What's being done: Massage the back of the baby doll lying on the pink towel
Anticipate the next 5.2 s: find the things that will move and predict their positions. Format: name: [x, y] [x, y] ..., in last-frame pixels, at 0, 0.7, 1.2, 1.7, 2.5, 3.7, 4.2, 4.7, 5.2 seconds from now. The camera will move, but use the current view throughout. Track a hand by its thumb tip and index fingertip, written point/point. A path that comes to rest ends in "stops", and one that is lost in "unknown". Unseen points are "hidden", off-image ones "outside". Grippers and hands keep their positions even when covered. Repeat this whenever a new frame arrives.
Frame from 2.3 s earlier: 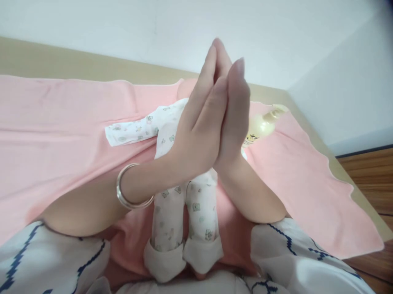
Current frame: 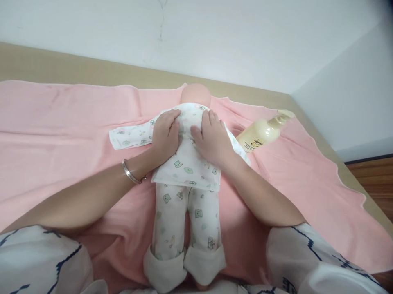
left hand: [175, 120]/[183, 114] [174, 118]/[181, 115] [175, 121]/[181, 115] [177, 120]/[182, 114] [194, 133]/[190, 116] [187, 122]/[186, 113] [189, 128]/[189, 112] stops
right hand: [192, 130]/[201, 112] [187, 135]/[194, 116] [193, 125]/[198, 110] [193, 121]/[194, 108] [199, 121]/[204, 107] [192, 131]/[200, 117] [195, 131]/[199, 115] [194, 126]/[202, 111] [195, 125]/[205, 111]

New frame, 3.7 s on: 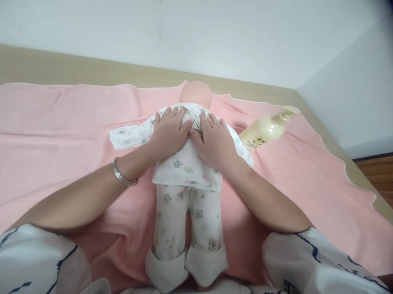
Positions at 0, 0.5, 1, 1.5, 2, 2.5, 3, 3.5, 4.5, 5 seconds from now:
left hand: [187, 120]/[185, 111] [189, 127]/[189, 110] [187, 127]/[189, 115] [189, 129]/[186, 114] [182, 118]/[178, 108] [192, 129]/[189, 110] [195, 131]/[187, 115] [189, 122]/[186, 112] [191, 127]/[193, 117] [193, 124]/[189, 114]
right hand: [192, 130]/[200, 115] [195, 129]/[199, 113] [194, 125]/[202, 109] [195, 123]/[205, 108] [194, 133]/[201, 117] [194, 128]/[197, 112] [200, 119]/[203, 109] [198, 121]/[204, 112] [198, 121]/[202, 117] [199, 123]/[200, 118]

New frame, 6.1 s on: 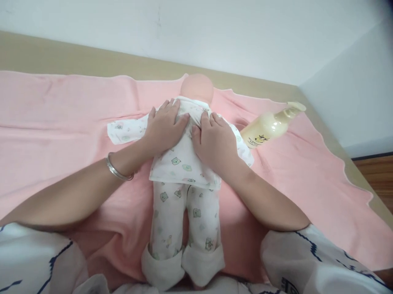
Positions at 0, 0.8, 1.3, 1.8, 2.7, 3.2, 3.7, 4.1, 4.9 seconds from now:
right hand: [195, 125]/[204, 112] [188, 129]/[198, 110] [197, 115]/[204, 101] [197, 118]/[199, 119] [199, 111]/[202, 120] [197, 114]/[200, 108] [192, 124]/[196, 110] [200, 110]/[201, 110] [195, 119]/[199, 103]

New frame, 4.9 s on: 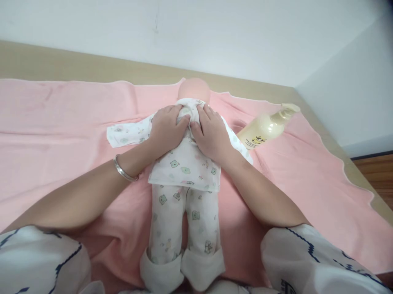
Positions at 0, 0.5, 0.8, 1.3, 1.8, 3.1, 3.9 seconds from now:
left hand: [185, 116]/[185, 113] [186, 117]/[185, 109] [188, 121]/[188, 112] [187, 121]/[190, 116] [186, 122]/[186, 124] [185, 121]/[187, 119] [185, 120]/[186, 116]
right hand: [193, 122]/[196, 107] [194, 120]/[197, 112] [194, 119]/[197, 117] [203, 116]/[202, 92] [198, 121]/[195, 98] [195, 124]/[188, 110] [189, 122]/[185, 110]

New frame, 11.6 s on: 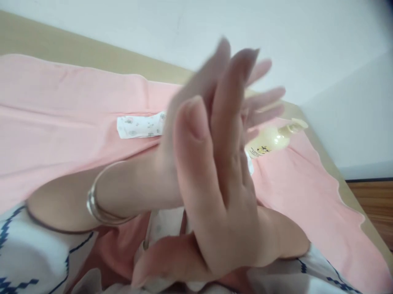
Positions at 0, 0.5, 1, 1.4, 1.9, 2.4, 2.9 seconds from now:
baby doll in white printed pajamas: [169, 219] [169, 219] [169, 219] [169, 219] [188, 169] stops

